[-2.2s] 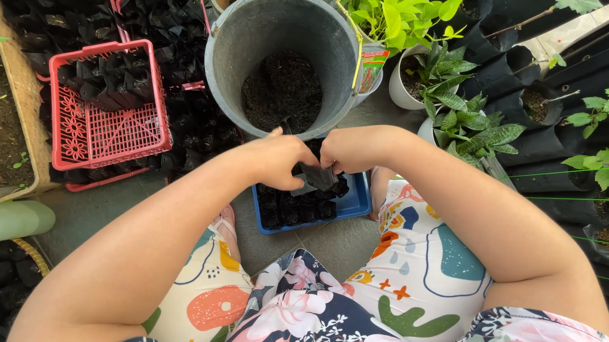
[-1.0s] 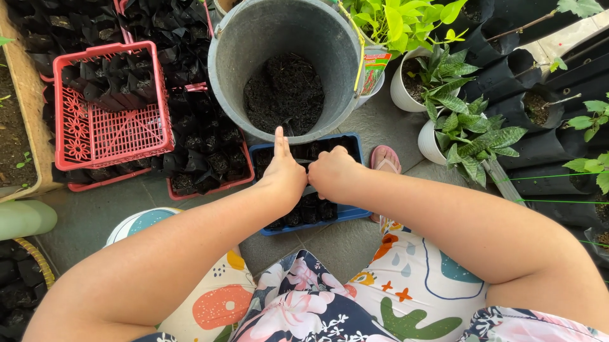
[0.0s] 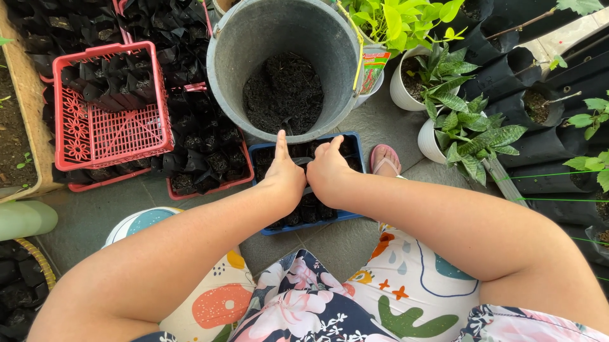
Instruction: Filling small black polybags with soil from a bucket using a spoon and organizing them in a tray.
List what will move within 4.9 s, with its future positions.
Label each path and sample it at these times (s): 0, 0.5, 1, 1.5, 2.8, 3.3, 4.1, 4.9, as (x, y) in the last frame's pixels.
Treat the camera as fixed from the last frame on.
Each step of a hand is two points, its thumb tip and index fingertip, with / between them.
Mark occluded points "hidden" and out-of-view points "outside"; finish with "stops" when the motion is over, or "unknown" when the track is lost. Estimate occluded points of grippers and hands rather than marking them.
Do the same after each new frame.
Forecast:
small black polybag: (304, 166) (303, 157) (302, 155) (315, 139) (260, 62) (277, 73) (261, 83) (253, 75)
left hand: (283, 186)/(281, 181) (282, 178)/(280, 168) (277, 181)/(278, 172) (303, 121)/(299, 123) (216, 40)/(248, 40) (245, 50)/(267, 49) (246, 63)/(269, 65) (224, 55)/(247, 54)
right hand: (341, 182)/(331, 172) (342, 180)/(325, 165) (338, 174)/(326, 168) (328, 159)/(338, 158) (302, 60)/(299, 47) (298, 76)/(295, 59) (269, 89)/(264, 78) (276, 117)/(274, 120)

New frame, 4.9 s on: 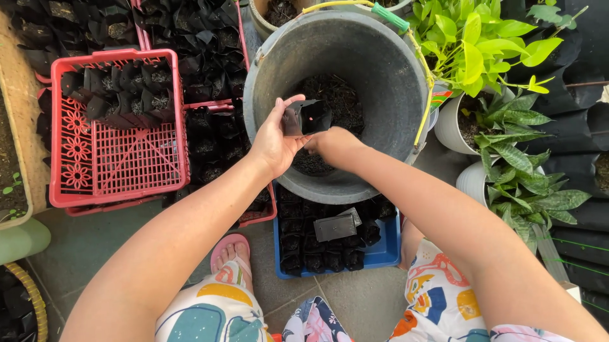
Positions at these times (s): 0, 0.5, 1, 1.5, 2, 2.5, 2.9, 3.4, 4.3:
small black polybag: (306, 118) (309, 122) (311, 113) (312, 116) (308, 111) (309, 117) (318, 127) (309, 118) (312, 117)
metal spoon with teal handle: hidden hidden (342, 143) (343, 143) (355, 134) (382, 102) (353, 138) (377, 126) hidden
left hand: (278, 94)/(301, 93) (281, 100)/(302, 97) (285, 91)/(305, 89) (289, 96)/(305, 91) (281, 94)/(300, 87) (294, 96)/(316, 94) (301, 101)/(325, 98) (289, 99)/(313, 105) (289, 95)/(309, 107)
right hand: (317, 152)/(314, 155) (311, 153)/(310, 154) (349, 130)/(339, 138) (351, 130)/(341, 137) (381, 109)/(365, 119) (419, 77)/(404, 85) (354, 149)/(343, 150) (382, 136)/(371, 132) (335, 147)/(334, 150)

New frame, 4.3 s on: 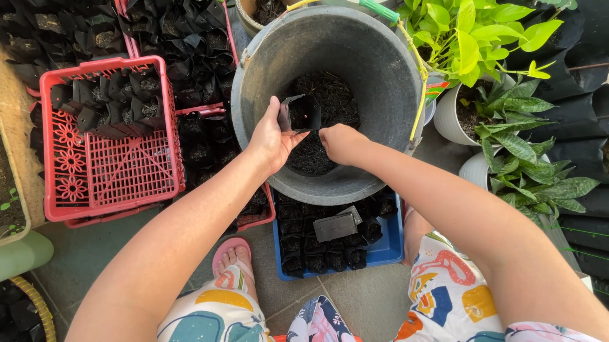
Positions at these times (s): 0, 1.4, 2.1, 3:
small black polybag: (299, 114) (301, 113) (303, 116) (288, 106)
metal spoon with teal handle: hidden (332, 138) (355, 101) (354, 111)
left hand: (274, 94)/(295, 105) (271, 95)/(294, 91) (279, 99)/(303, 97) (258, 98)/(275, 99)
right hand: (327, 143)/(327, 146) (349, 124)/(340, 126) (388, 86)/(375, 88) (361, 98)/(363, 101)

